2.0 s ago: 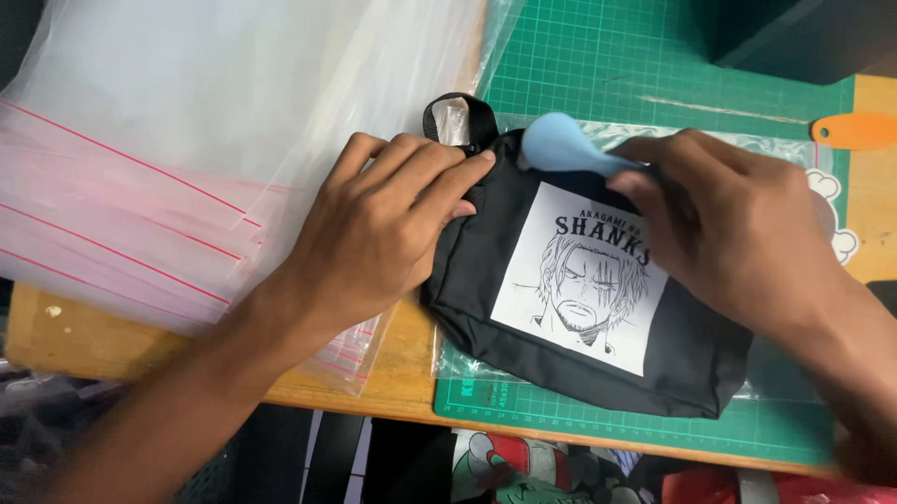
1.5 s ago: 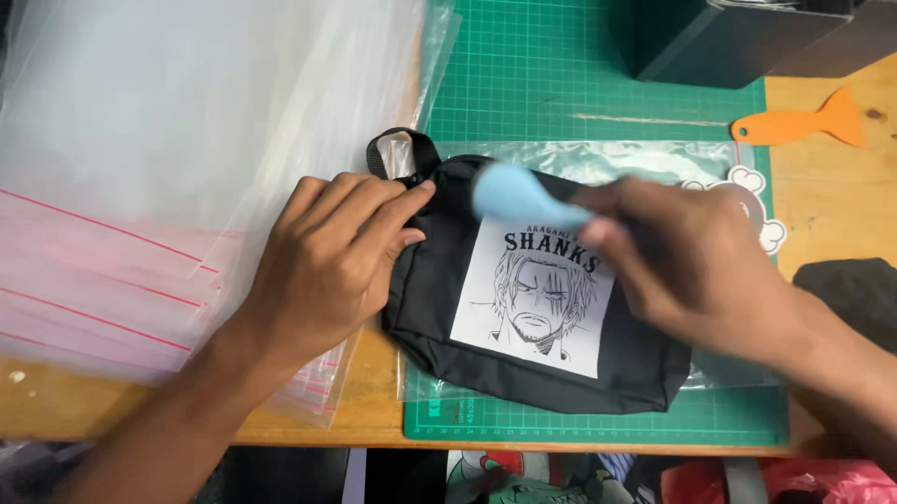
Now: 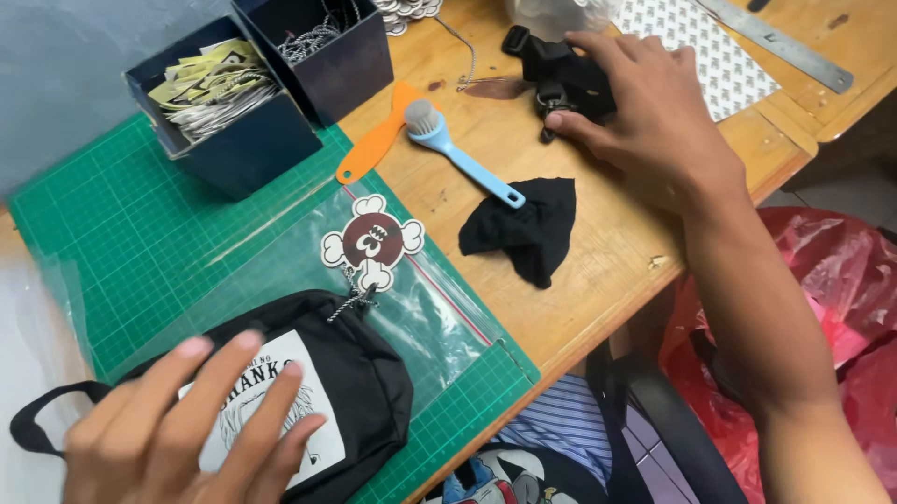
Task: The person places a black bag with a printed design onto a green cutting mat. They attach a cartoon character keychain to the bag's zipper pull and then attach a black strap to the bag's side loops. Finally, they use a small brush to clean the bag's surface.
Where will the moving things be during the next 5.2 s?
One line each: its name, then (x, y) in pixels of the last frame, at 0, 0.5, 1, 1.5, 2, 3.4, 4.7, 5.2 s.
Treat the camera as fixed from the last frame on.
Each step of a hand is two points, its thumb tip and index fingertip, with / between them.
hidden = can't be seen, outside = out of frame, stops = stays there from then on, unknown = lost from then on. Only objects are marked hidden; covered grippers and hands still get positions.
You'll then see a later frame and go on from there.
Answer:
black bag with Shanks print: (273, 399) (251, 428) (255, 425) (261, 424) (259, 420) (256, 419) (287, 369) (290, 371)
black strap with clips: (568, 77) (541, 64) (452, 139) (422, 154) (406, 171) (426, 187) hidden (350, 414)
left hand: (318, 430)/(297, 366) (383, 318)/(353, 290) (355, 309)/(325, 299) (353, 308)/(349, 305) (333, 302)/(335, 300) (322, 308)/(326, 311) (126, 440)/(93, 404) (69, 468)/(59, 491)
right hand: (547, 118)/(571, 33) (555, 96)/(534, 96) (415, 309)/(423, 280) (384, 303)/(380, 276) (380, 304)/(381, 266) (377, 316)/(388, 287) unknown

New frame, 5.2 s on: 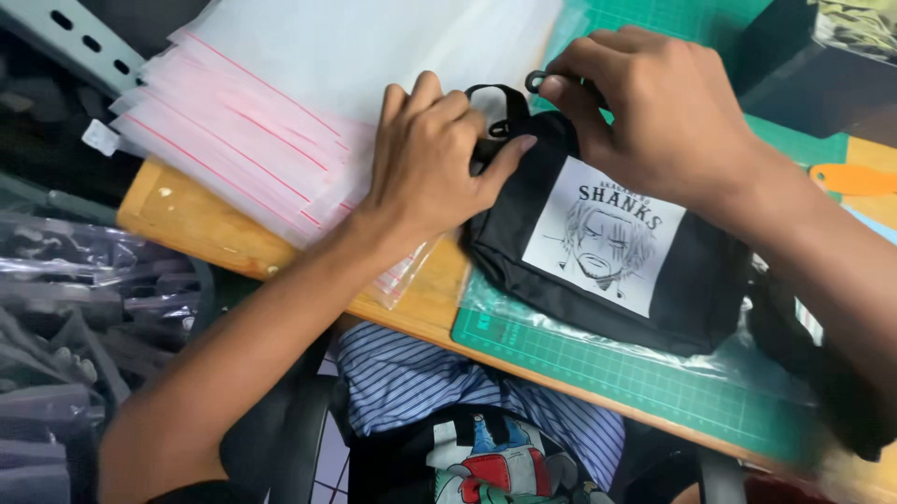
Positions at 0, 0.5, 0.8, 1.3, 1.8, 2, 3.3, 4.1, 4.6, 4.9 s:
black bag with Shanks print: (605, 241) (602, 233) (597, 224) (586, 219) (568, 220) (562, 221) (573, 213) (703, 193) (645, 147) (608, 129)
black strap with clips: (799, 336) (800, 338) (793, 333) (790, 338) (794, 336) (791, 339) (790, 311) (616, 277) (706, 306) (747, 368)
left hand: (532, 140)/(474, 141) (526, 131)/(496, 161) (530, 126)/(519, 108) (530, 134)/(524, 97) (526, 132)/(511, 121) (522, 133)/(512, 114) (516, 131)/(497, 92) (622, 122)/(607, 126) (680, 102)/outside (604, 89)/(505, 40)
right hand: (555, 85)/(560, 81) (534, 98)/(530, 101) (539, 87)/(532, 77) (527, 105)/(548, 90) (526, 116)/(541, 114) (527, 119)/(543, 110) (601, 156)/(616, 110) (687, 233)/(669, 220) (800, 341)/(775, 307) (840, 427)/(863, 374)

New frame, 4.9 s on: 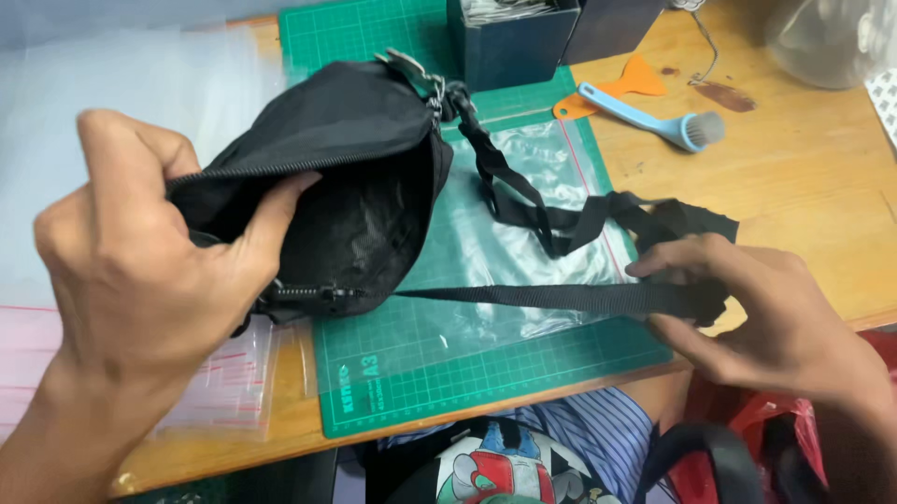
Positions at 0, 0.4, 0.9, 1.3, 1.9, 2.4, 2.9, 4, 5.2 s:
black bag with Shanks print: (329, 196) (340, 238) (470, 244) (438, 214) (452, 198) (472, 214) (478, 247) (486, 198) (500, 140)
black strap with clips: (617, 287) (637, 298) (540, 242) (458, 195) (407, 257) stops
left hand: (307, 166)/(166, 190) (272, 181)/(209, 184) (412, 179)/(377, 182) (387, 137)/(379, 144) (415, 188)/(397, 163) (403, 103)/(362, 90) (415, 101)/(381, 153) (421, 244)/(421, 166) (405, 158)/(284, 132)
right hand: (660, 319)/(646, 270) (719, 358)/(709, 275) unknown

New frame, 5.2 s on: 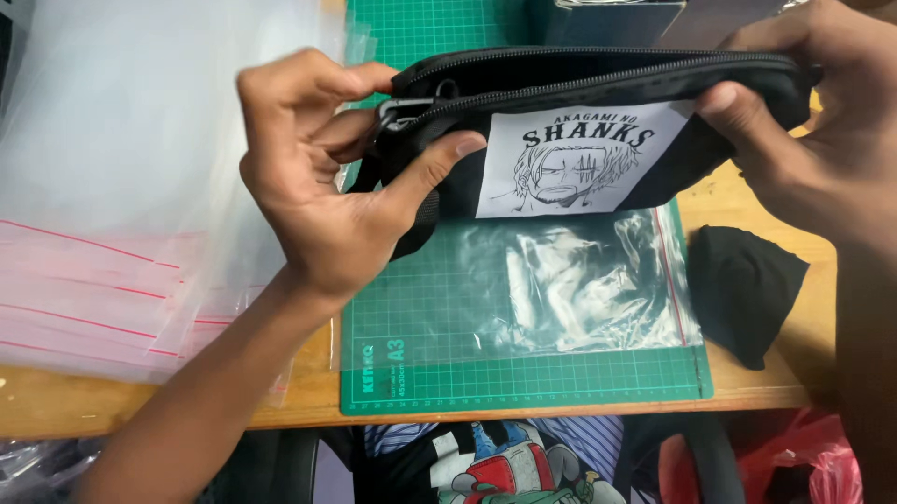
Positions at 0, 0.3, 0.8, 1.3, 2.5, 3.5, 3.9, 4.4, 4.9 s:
black bag with Shanks print: (582, 137) (567, 141) (607, 138) (586, 144) (525, 185) (532, 234) stops
left hand: (474, 143)/(350, 95) (460, 147)/(358, 111) (478, 187)/(484, 158) (470, 147)/(464, 83) (430, 117)/(399, 102) (571, 327)/(586, 225) (575, 324)/(561, 203) (571, 318)/(594, 223) (577, 312)/(576, 255)
right hand: (696, 84)/(723, 77) (681, 95)/(710, 84) (670, 84)/(711, 72) (690, 110)/(712, 79) (654, 134)/(686, 105) (630, 144)/(622, 113) (576, 267)/(559, 174) (749, 128)/(697, 101) (713, 153)/(716, 108)

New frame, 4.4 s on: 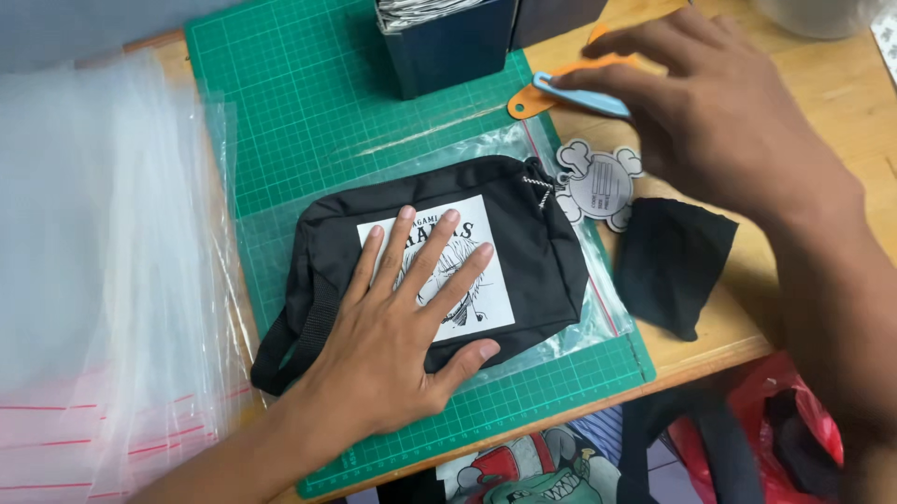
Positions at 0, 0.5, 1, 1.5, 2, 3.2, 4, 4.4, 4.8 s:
light blue brush: (605, 102) (616, 107) (600, 195) (546, 192) (609, 222) (625, 237) (579, 90) (716, 113) (710, 122)
left hand: (493, 347)/(489, 247) (490, 346)/(476, 287) (487, 346)/(462, 302) (488, 343)/(432, 338) (484, 348)/(431, 349) (490, 346)/(445, 328) (510, 379)/(461, 334) (507, 372)/(474, 326) (490, 368)/(473, 323)
right hand: (619, 106)/(558, 93) (605, 128)/(595, 80) (605, 224)/outside (555, 209)/(598, 133) (622, 224)/(688, 186) (632, 219)/(637, 227) (599, 114)/(609, 93) (726, 135)/(746, 116) (699, 133)/(712, 119)

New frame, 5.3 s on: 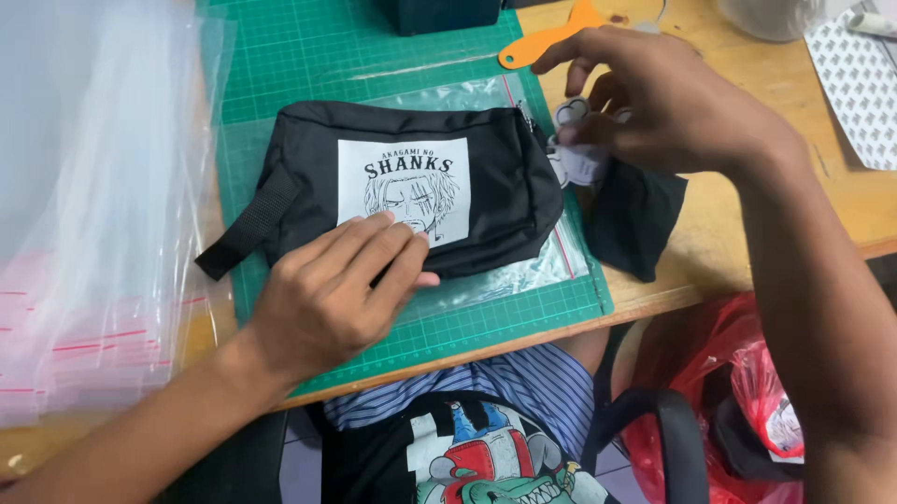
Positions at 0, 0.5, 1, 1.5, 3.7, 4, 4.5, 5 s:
black bag with Shanks print: (406, 189) (394, 205) (390, 199) (429, 164) (544, 210) (516, 251) (511, 262) (432, 236)
cartoon skull keychain tag: (580, 147) (542, 159) (519, 192) (547, 206) (649, 229) (610, 241) (589, 224) (542, 205)
clear zip plastic bag: (421, 203) (421, 203) (421, 203) (388, 254) (311, 64) (304, 64) (314, 75) (292, 56)
left hand: (440, 275)/(421, 247) (434, 297)/(410, 260) (415, 286)/(413, 268) (394, 290)/(320, 269) (290, 197)/(308, 185) (294, 158)/(280, 199) (261, 198)/(322, 190) (289, 170)/(290, 169)
right hand: (564, 139)/(545, 75) (473, 79)/(474, 114) (483, 208)/(448, 107) (505, 199)/(512, 143) (603, 185)/(605, 112) (550, 229)/(528, 202) (539, 219)/(509, 187) (405, 103)/(365, 81)

